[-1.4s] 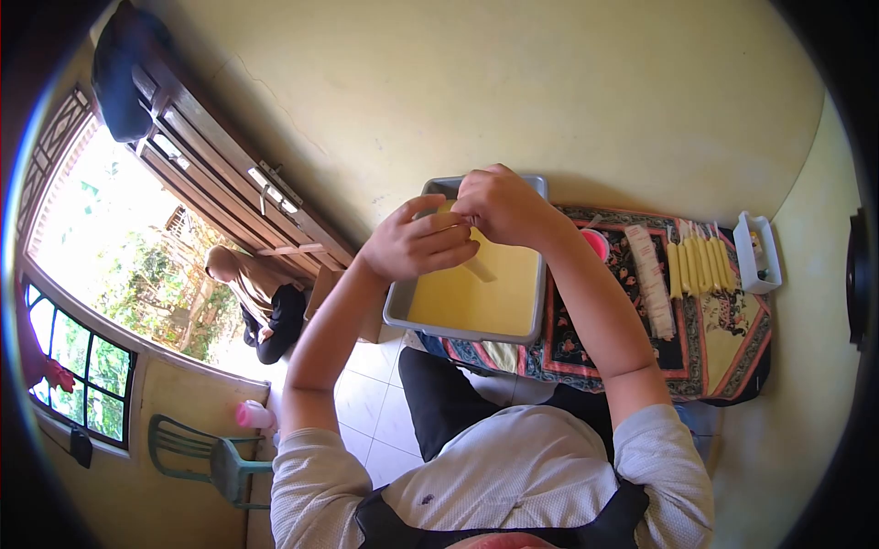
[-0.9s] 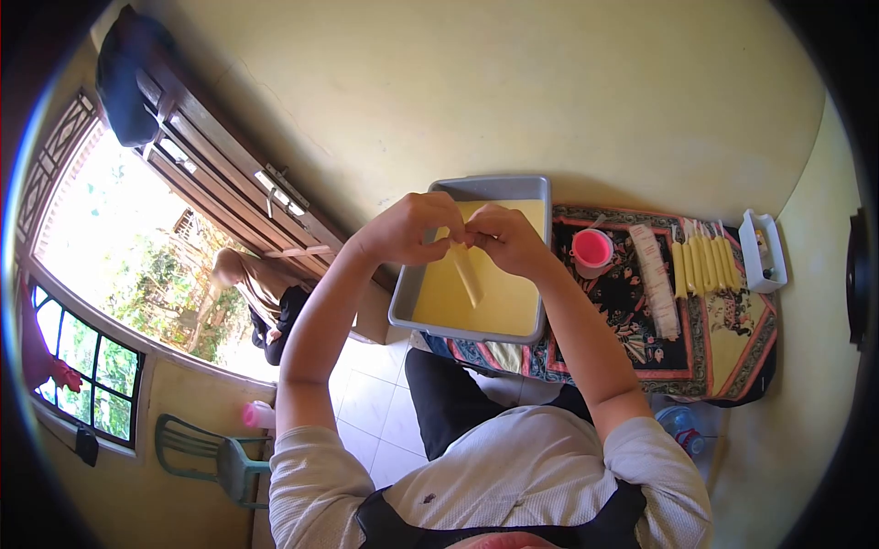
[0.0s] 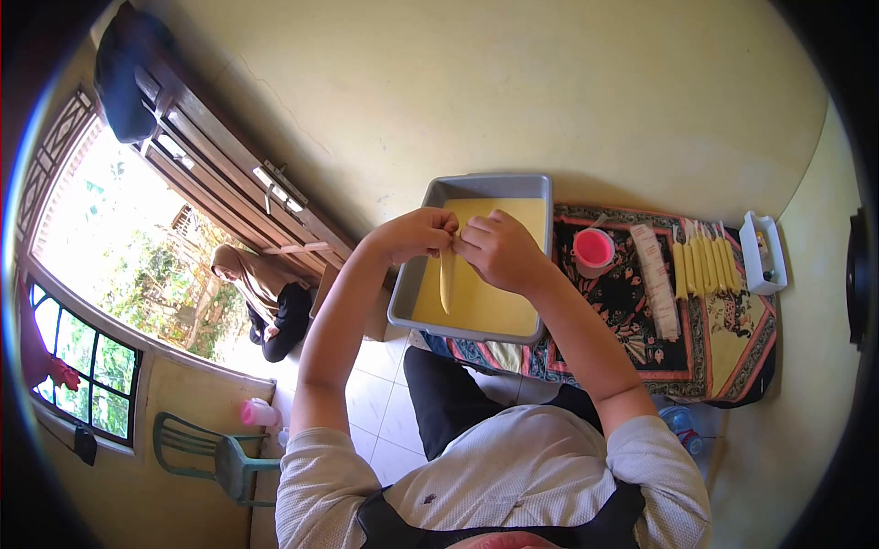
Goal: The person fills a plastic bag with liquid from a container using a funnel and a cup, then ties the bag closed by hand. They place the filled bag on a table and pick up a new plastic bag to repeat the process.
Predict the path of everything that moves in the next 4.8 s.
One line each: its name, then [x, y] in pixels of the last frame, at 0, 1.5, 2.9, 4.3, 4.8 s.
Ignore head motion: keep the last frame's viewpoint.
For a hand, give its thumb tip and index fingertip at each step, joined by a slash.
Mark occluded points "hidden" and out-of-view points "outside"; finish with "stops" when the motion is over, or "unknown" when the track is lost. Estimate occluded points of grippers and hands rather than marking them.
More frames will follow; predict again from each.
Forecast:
filled yellow plastic tube bag: [446, 279] [456, 239] [465, 269] [473, 276] [479, 283]
left hand: [449, 246]/[444, 237] [470, 235]/[455, 229] [459, 251]/[454, 244] stops
right hand: [465, 257]/[461, 249] [477, 226]/[472, 224] [473, 251]/[473, 240] stops

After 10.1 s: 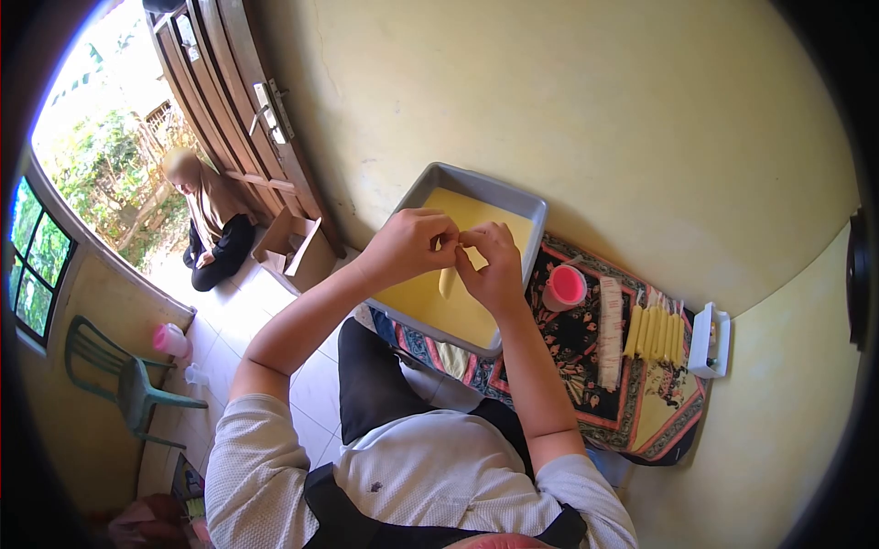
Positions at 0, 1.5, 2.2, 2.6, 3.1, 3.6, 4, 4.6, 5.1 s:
filled yellow plastic tube bag: [448, 279] [435, 274] [435, 292] [447, 271] [460, 245] [458, 253] [456, 259] [435, 286] [460, 266]
left hand: [450, 245]/[447, 240] [455, 243]/[472, 248] [462, 244]/[469, 255] [465, 256]/[455, 257] [453, 251]/[447, 256] [453, 249]/[445, 251] [457, 243]/[453, 253] [468, 241]/[464, 254] [467, 252]/[462, 268]
right hand: [457, 248]/[461, 243] [466, 244]/[466, 239] [467, 238]/[470, 241] [470, 239]/[476, 242] [460, 242]/[460, 232] [459, 256]/[466, 249] [468, 240]/[478, 239] [472, 246]/[484, 246] [480, 250]/[490, 250]

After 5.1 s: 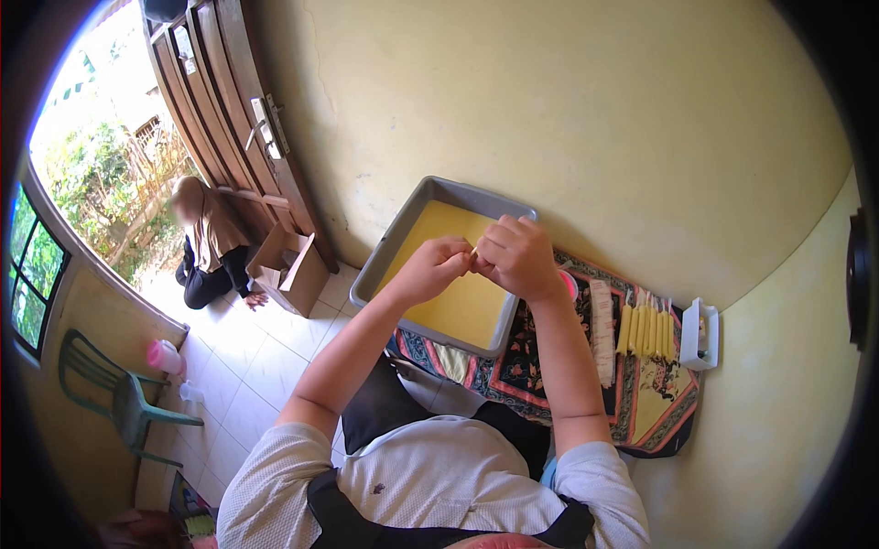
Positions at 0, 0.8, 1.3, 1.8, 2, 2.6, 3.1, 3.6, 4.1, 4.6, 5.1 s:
filled yellow plastic tube bag: [461, 269] [459, 280] [451, 285] [464, 264] [451, 253] [577, 281] [625, 318] [622, 315] [623, 300] [625, 301] [622, 308]
left hand: [468, 256]/[463, 272] [473, 249]/[469, 261] [470, 253]/[475, 267] [472, 268]/[477, 261] [454, 245]/[466, 240] [578, 321]/[576, 276] [623, 352]/[621, 326] [613, 349]/[622, 326] [618, 335]/[626, 315] [621, 345]/[627, 325] [603, 361]/[615, 357]
right hand: [480, 254]/[490, 253] [485, 247]/[495, 248] [483, 247]/[490, 245] [494, 212]/[502, 207] [489, 249]/[499, 230] [579, 314]/[587, 303] [620, 333]/[629, 335] [621, 348]/[627, 337] [629, 331]/[629, 323] [629, 340]/[634, 342] [612, 386]/[614, 382]

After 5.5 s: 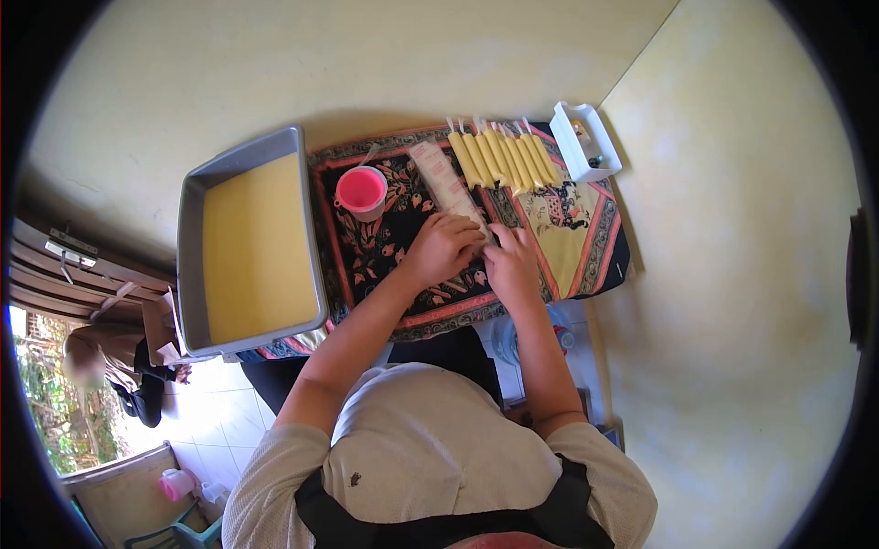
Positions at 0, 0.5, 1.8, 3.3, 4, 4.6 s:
clear plastic tube bag: [450, 192] [480, 249] [163, 272] [199, 255] [207, 280] [208, 285]
pink funnel: [361, 188] [361, 188] [361, 188] [189, 191] [186, 207] [169, 197]
left hand: [470, 249]/[481, 237] [476, 261]/[473, 250] [120, 279]/[103, 257] [186, 236]/[166, 204] [181, 244]/[165, 215] [170, 234]/[167, 208]
right hand: [488, 255]/[489, 252] [493, 215]/[492, 209] [259, 219]/[254, 189] [199, 226]/[189, 208] [200, 248]/[188, 231] [168, 244]/[163, 220]

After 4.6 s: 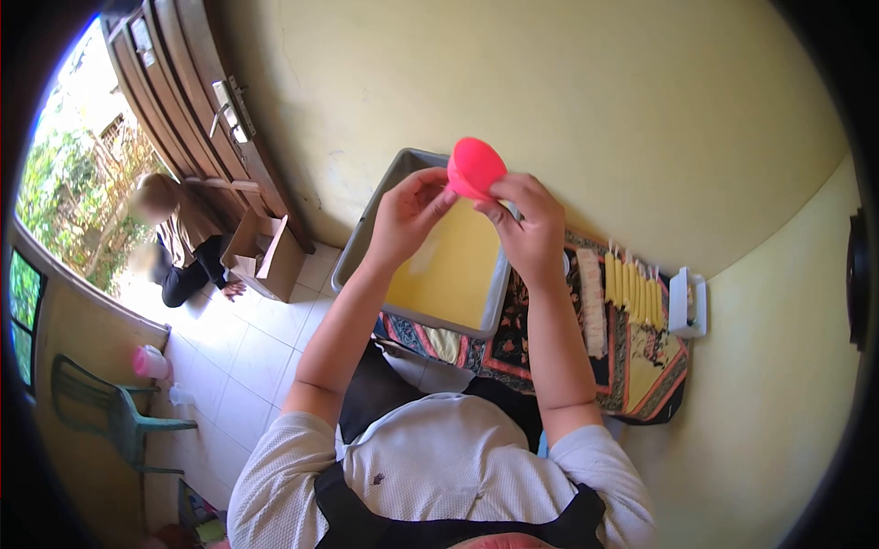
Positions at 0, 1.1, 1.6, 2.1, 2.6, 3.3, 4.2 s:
clear plastic tube bag: [426, 250] [428, 232] [398, 233] [400, 239] [406, 246] stops
pink funnel: [475, 170] [408, 159] [403, 160] [398, 159] [414, 164] stops
clear plastic cup: hidden [548, 259] [468, 212] [449, 218] [480, 158] [437, 122] [426, 119]
left hand: [452, 194]/[451, 173] [413, 186]/[421, 186] [400, 186]/[401, 183] [402, 187]/[403, 184] [413, 190]/[416, 186] stops
right hand: [474, 205]/[490, 188] [535, 272]/[573, 241] [474, 225]/[453, 193] [449, 234]/[451, 196] [472, 167]/[493, 121] [452, 144]/[438, 87] [448, 142]/[423, 86]

